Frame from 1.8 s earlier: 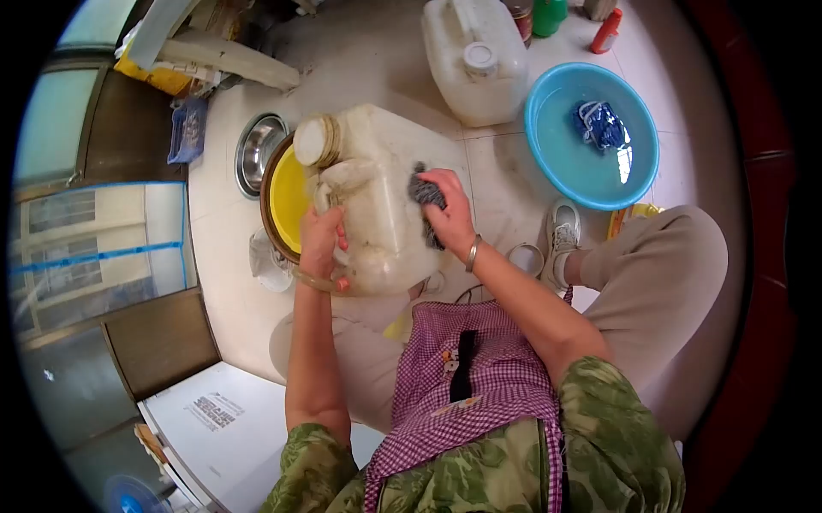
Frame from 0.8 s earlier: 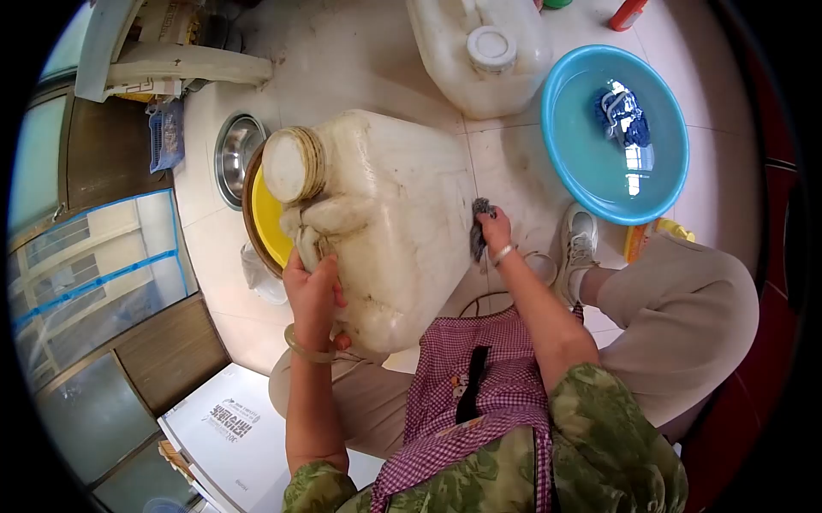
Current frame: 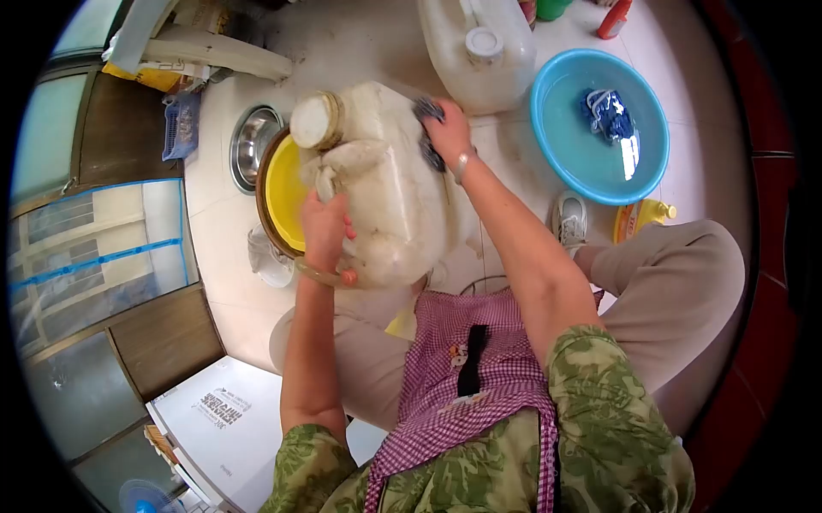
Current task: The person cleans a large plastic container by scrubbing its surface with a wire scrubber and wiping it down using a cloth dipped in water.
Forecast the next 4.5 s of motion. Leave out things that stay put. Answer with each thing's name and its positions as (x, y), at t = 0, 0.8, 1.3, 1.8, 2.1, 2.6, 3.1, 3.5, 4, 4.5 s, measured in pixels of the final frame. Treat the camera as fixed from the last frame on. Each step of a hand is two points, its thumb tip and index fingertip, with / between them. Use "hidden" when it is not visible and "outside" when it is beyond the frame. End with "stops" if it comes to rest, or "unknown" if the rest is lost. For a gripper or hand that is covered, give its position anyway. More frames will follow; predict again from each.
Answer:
dirty plastic jerrycan with orange vent cap: (376, 182) (382, 180) (396, 176) (409, 165) (403, 167) (401, 160) (420, 176) (418, 175) (392, 187) (393, 181)
steel wire scrubber: (429, 124) (451, 209) (469, 229) (479, 210) (468, 173) (471, 184) (482, 143) (416, 185) (419, 194) (512, 166)
left hand: (344, 197)/(343, 193) (353, 181)/(351, 177) (364, 174)/(360, 167) (369, 166)/(364, 161) (364, 176)/(359, 172) (365, 171)/(364, 168) (405, 173)/(403, 161) (394, 152)/(392, 167) (404, 178)/(391, 190) (403, 200)/(388, 187)
right hand: (424, 121)/(425, 105) (448, 214)/(453, 192) (471, 222)/(477, 214) (474, 203)/(475, 200) (461, 173)/(464, 161) (468, 178)/(474, 173) (485, 156)/(486, 126) (441, 193)/(418, 174) (438, 192)/(411, 179) (506, 159)/(495, 135)

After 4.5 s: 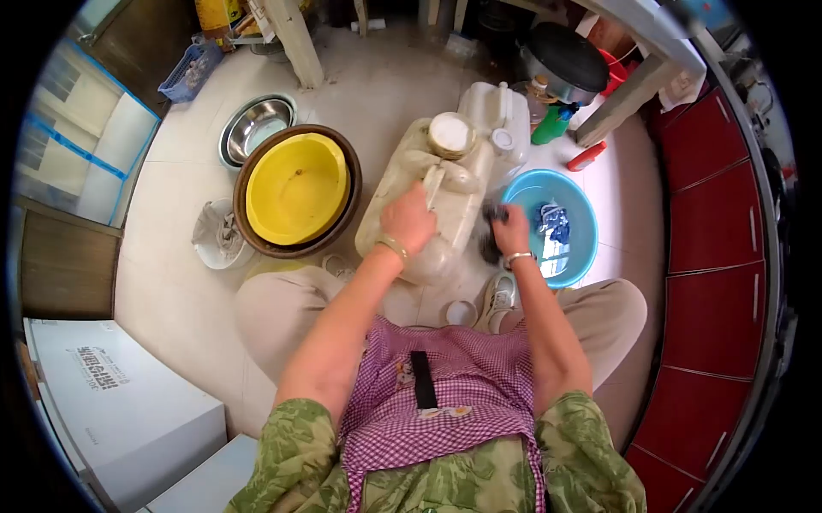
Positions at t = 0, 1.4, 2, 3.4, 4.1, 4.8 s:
dirty plastic jerrycan with orange vent cap: (428, 196) (438, 206) (436, 221) (442, 239) (448, 242) (436, 234)
steel wire scrubber: (495, 224) (495, 200) (477, 206) (505, 227) (544, 218) (489, 256)
left hand: (429, 212)/(420, 199) (436, 222)/(433, 208) (435, 229)/(431, 221) (458, 233)/(443, 231) (455, 227)/(443, 227) (454, 236)/(431, 220)
right hand: (491, 219)/(492, 200) (499, 200)/(490, 180) (484, 204)/(471, 186) (502, 229)/(493, 217) (538, 218)/(537, 202) (492, 267)/(501, 241)

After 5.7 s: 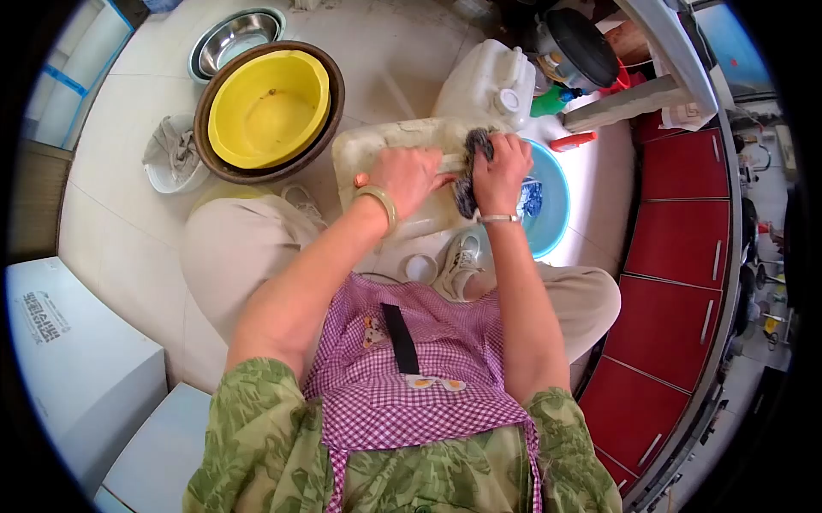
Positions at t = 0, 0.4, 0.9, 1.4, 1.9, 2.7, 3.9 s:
steel wire scrubber: (473, 159) (485, 175) (469, 158) (495, 187) (459, 138) (475, 171) (474, 172)
right hand: (478, 150)/(486, 139) (473, 185)/(508, 148) (482, 159)/(484, 148) (503, 193)/(505, 180) (469, 130)/(472, 128) (481, 171)/(490, 159) (483, 170)/(493, 162)

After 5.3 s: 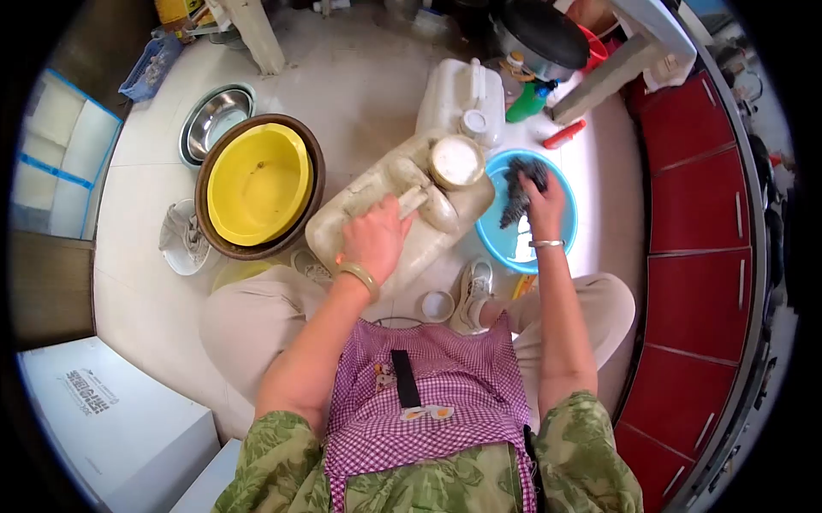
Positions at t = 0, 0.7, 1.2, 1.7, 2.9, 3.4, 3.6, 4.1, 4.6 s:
steel wire scrubber: (523, 181) (438, 172) (455, 156) (479, 171) (470, 171) (478, 163) (528, 161) (459, 184) (499, 174)
right hand: (514, 176)/(518, 168) (452, 163)/(447, 155) (468, 153)/(458, 143) (483, 172)/(472, 156) (479, 169)/(473, 162) (474, 167)/(471, 154) (519, 166)/(521, 151) (471, 179)/(465, 174) (501, 175)/(509, 165)

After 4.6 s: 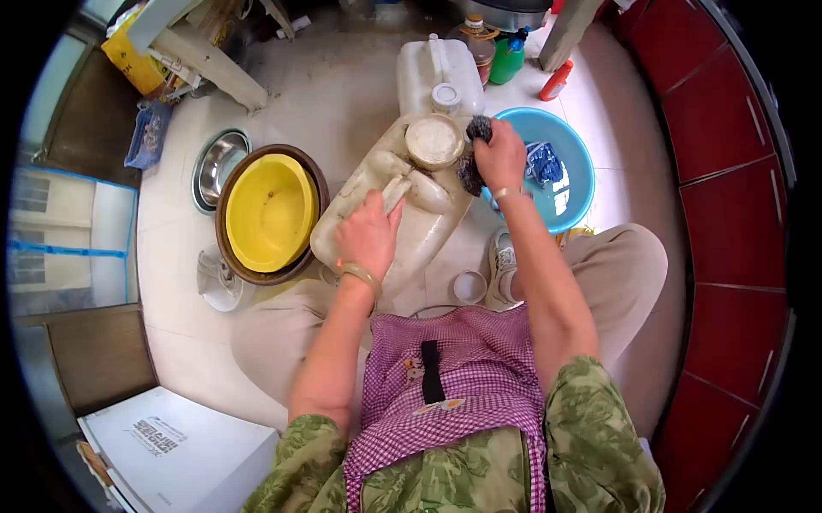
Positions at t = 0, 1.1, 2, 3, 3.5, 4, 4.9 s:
steel wire scrubber: (477, 141) (455, 136) (389, 145) (410, 96) (428, 124) (426, 105) (438, 101)
left hand: (400, 206)/(377, 210) (405, 201)/(379, 211) (400, 209)/(380, 211) (403, 207)/(385, 204) (408, 213)/(391, 210) stops
right hand: (479, 141)/(484, 128) (460, 135)/(471, 129) (401, 142)/(393, 137) (404, 111)/(401, 101) (427, 134)/(417, 123) (427, 118)/(424, 108) (440, 107)/(433, 100)

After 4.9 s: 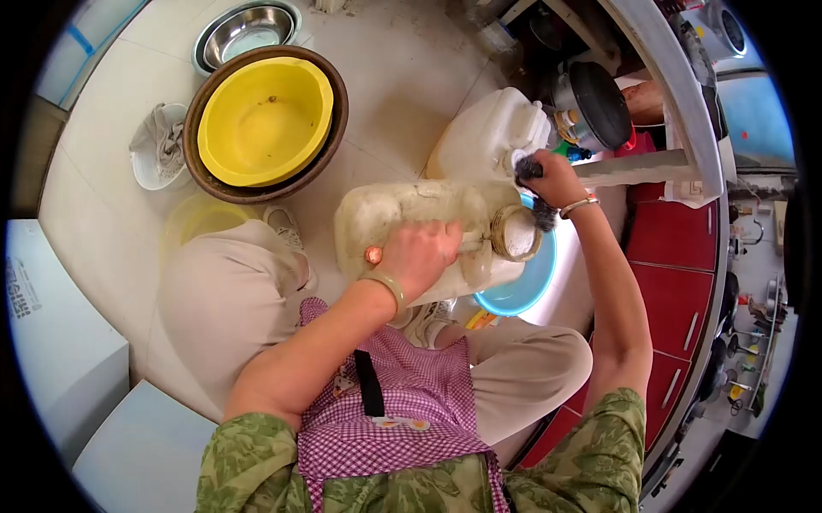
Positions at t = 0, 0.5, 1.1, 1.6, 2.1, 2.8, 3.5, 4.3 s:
dirty plastic jerrycan with orange vent cap: (434, 237) (436, 240) (457, 247) (430, 231) (402, 227) (402, 218) (407, 218) (424, 228)
steel wire scrubber: (530, 174) (516, 180) (511, 234) (471, 189) (458, 173) (399, 100) (414, 114) (463, 134)
left hand: (450, 254)/(441, 239) (449, 255)/(438, 242) (464, 227)/(477, 213) (443, 198)/(418, 181) (398, 202)/(387, 182) (387, 205)/(374, 181) (412, 213)/(394, 196) (439, 224)/(425, 201)
right hand: (529, 181)/(527, 170) (513, 186)/(514, 172) (506, 240)/(509, 215) (478, 194)/(482, 176) (453, 179)/(461, 164) (407, 106)/(399, 108) (414, 114)/(406, 107) (459, 138)/(449, 126)

